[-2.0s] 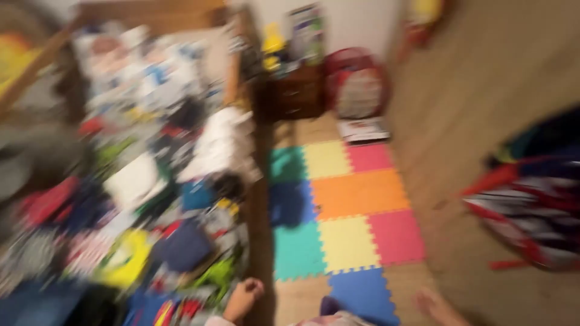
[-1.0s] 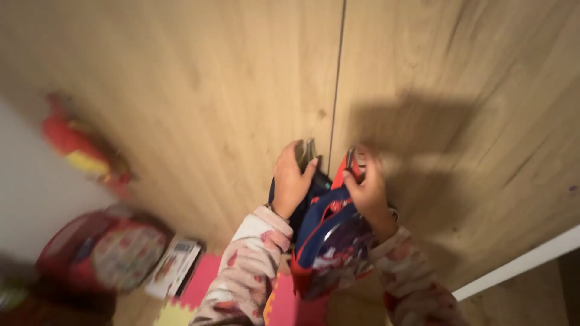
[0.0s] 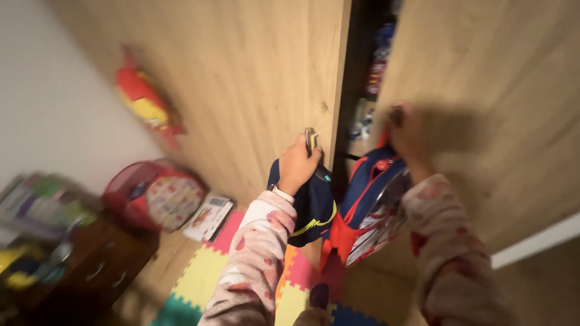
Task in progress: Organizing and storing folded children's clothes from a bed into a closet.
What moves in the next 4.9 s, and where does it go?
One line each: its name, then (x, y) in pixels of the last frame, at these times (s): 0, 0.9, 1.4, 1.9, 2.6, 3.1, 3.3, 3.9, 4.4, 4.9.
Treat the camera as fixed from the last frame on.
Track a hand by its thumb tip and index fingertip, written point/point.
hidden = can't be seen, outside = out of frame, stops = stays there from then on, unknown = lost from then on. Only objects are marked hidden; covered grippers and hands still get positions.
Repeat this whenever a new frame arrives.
wooden closet door, left-hinged: (267, 100) (203, 138) (181, 130) (179, 124) (293, 229) stops
wooden closet door, right-hinged: (485, 109) (415, 102) hidden hidden outside outside outside outside outside outside
red and blue Spider-Man backpack: (372, 204) (373, 183) hidden hidden (402, 214) (432, 303) outside outside outside outside
left hand: (320, 147)/(309, 146) (181, 186)/(148, 158) (137, 170)/(121, 163) (141, 161)/(123, 154) (348, 181)/(339, 162) (457, 272)/(462, 229) (491, 315)/(488, 263) outside outside outside
right hand: (387, 119)/(388, 110) (399, 122)/(405, 111) unknown

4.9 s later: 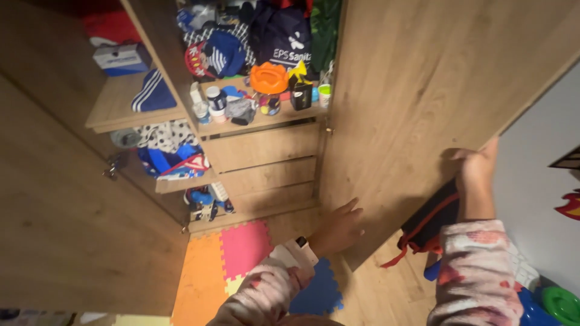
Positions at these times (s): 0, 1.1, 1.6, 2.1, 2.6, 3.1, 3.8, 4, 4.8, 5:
wooden closet door, right-hinged: (426, 109) (396, 141) (396, 141) (396, 141) hidden hidden hidden hidden hidden hidden
left hand: (362, 233)/(361, 214) (273, 207)/(272, 199) (243, 184)/(244, 184) (212, 199)/(211, 197) (232, 239)/(228, 242) (261, 293)/(258, 302) outside outside outside outside

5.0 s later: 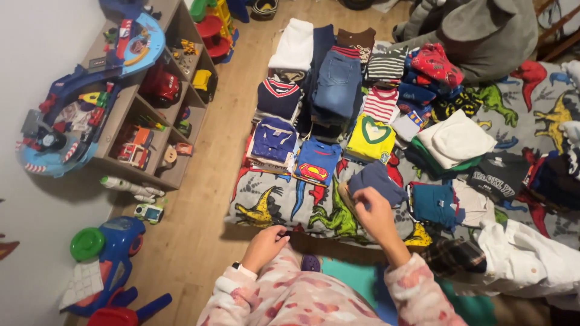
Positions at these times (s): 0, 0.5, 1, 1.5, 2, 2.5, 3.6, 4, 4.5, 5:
folded blue jeans with red striped waistband: (337, 81) (337, 81) (337, 81) (334, 84) (337, 70) (349, 116) outside outside outside hidden
left hand: (288, 238)/(286, 232) (290, 175)/(293, 173) (301, 139)/(303, 139) (307, 135)/(308, 135) (308, 124)/(315, 132) (324, 98)/(346, 112) outside outside outside unknown
right hand: (360, 204)/(354, 201) (337, 138)/(337, 137) (341, 125)/(344, 132) (341, 111)/(341, 120) (346, 84)/(351, 77) (362, 161)/(364, 141) outside outside outside outside

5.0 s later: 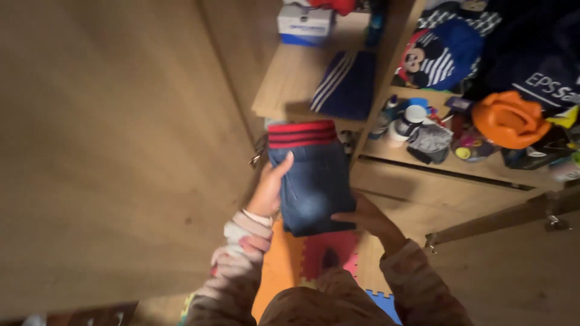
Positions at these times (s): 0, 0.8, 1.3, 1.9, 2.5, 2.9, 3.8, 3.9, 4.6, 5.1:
folded blue jeans with red striped waistband: (311, 179) (335, 55) (335, 59) (330, 61) (334, 55) (337, 59) (334, 65) (335, 65) (345, 59) hidden
left hand: (295, 148)/(296, 147) (325, 31)/(328, 45) (337, 27)/(331, 41) (332, 35)/(323, 44) (357, 58)/(361, 39) (359, 56)/(359, 40) (326, 59)/(322, 64) (326, 58)/(323, 61) (412, 212)/(405, 215) outside
right hand: (329, 218)/(330, 187) (341, 114)/(351, 104) (349, 105)/(353, 118) (343, 109)/(342, 117) (315, 81)/(331, 71) (311, 89)/(330, 80) (317, 106)/(327, 96) (321, 114)/(327, 103) outside outside

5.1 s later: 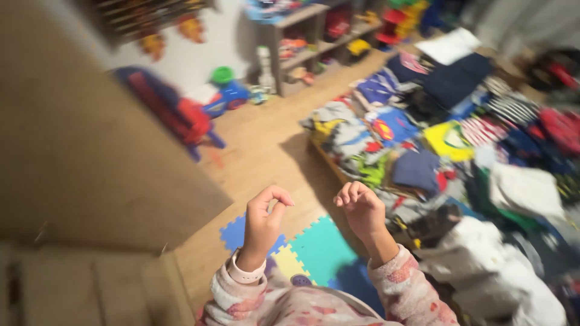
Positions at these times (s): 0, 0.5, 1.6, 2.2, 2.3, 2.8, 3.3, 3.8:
folded dark navy pants: (453, 80) (453, 80) (453, 80) (458, 76) (458, 76) (478, 59) (469, 80) (487, 121)
left hand: (283, 201)/(288, 208) (335, 123)/(339, 126) (425, 93)/(414, 95) (431, 86)/(409, 89) (428, 88)/(408, 92) (431, 68)/(439, 79) (444, 66)/(462, 79) (479, 66)/(494, 90)
right hand: (356, 201)/(358, 201) (390, 149)/(389, 147) (471, 108)/(464, 110) (456, 102)/(452, 113) (457, 99)/(452, 110) (479, 71)/(475, 77) (470, 111)/(466, 111) (485, 171)/(489, 169)

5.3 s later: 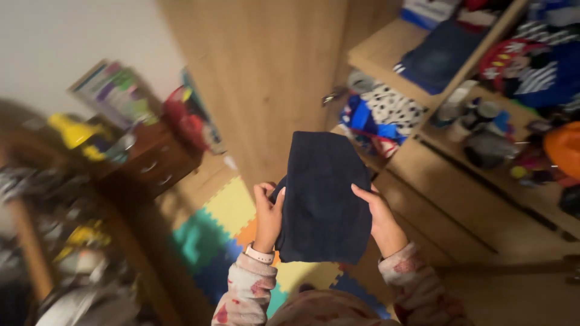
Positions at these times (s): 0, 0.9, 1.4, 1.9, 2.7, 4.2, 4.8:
folded dark navy pants: (324, 197) (396, 25) (406, 17) (389, 21) (386, 21) (399, 23) (397, 20)
left hand: (282, 188)/(272, 189) (372, 18)/(372, 14) (394, 40)/(391, 20) (391, 46)/(377, 37) (402, 54)/(393, 40) (386, 76)/(390, 59) (378, 73)/(387, 59)
right hand: (347, 185)/(350, 175) (421, 42)/(428, 54) (429, 27)/(442, 45) (414, 29)/(410, 43) (386, 19)/(396, 4) (378, 39)/(389, 33) (380, 40)/(394, 31)

